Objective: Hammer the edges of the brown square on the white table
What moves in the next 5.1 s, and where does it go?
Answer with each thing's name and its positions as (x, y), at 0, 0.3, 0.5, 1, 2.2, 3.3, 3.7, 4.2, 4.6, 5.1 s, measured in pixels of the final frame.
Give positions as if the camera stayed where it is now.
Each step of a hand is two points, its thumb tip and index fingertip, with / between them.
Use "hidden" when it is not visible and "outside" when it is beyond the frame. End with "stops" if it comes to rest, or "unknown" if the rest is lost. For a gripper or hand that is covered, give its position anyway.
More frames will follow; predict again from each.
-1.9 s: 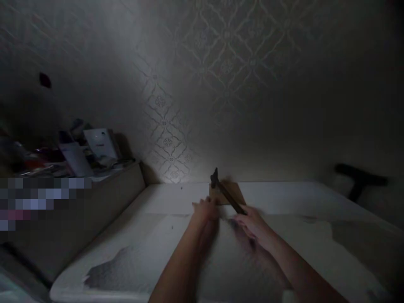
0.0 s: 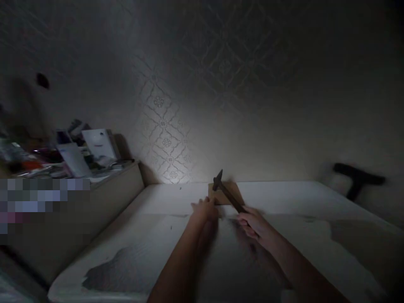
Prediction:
hammer with dark head and wooden handle: (232, 198) (232, 197) (232, 196) (232, 199) (252, 193) (258, 198) (260, 200) (265, 208) stops
brown cardboard square: (225, 194) (225, 194) (225, 194) (225, 194) (225, 194) (225, 194) (225, 194) (224, 194) (221, 198) (219, 201)
left hand: (215, 212)/(216, 201) (215, 212)/(216, 201) (215, 211)/(216, 201) (216, 212)/(215, 201) (216, 214)/(216, 202) (215, 210)/(216, 203) (198, 198)/(196, 196) (189, 192)/(183, 185) unknown
right hand: (237, 217)/(241, 216) (238, 217)/(241, 216) (238, 216)/(241, 215) (237, 217)/(241, 216) (247, 206)/(251, 207) unknown

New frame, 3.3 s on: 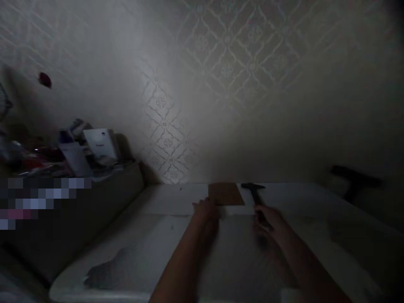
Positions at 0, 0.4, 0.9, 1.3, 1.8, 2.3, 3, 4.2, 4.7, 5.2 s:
hammer with dark head and wooden handle: (258, 199) (260, 201) (265, 208) (265, 208) (265, 208) (265, 208) (265, 208) (265, 208) (263, 204) (258, 203)
brown cardboard square: (225, 194) (225, 194) (224, 194) (222, 198) (220, 202) (220, 203) (220, 204) (220, 204) (222, 204) (218, 204)
left hand: (215, 210)/(216, 204) (199, 199)/(196, 196) (189, 192)/(184, 186) unknown

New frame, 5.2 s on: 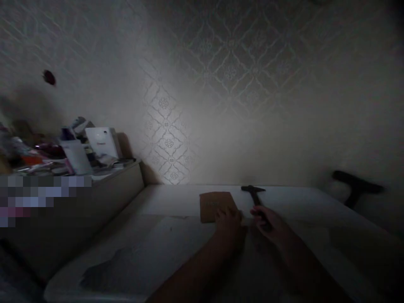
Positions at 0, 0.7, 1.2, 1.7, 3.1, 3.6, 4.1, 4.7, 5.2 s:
hammer with dark head and wooden handle: (259, 206) (233, 200) (231, 201) (229, 202) (231, 202) hidden hidden (233, 202) (233, 202)
brown cardboard square: (218, 206) (210, 197) stops
left hand: (246, 226)/(239, 214) (226, 207)/(229, 208) (231, 201)/(232, 206) (227, 217)/(225, 213) stops
right hand: (251, 206)/(257, 208) (236, 215)/(231, 207) (232, 216)/(226, 205) stops

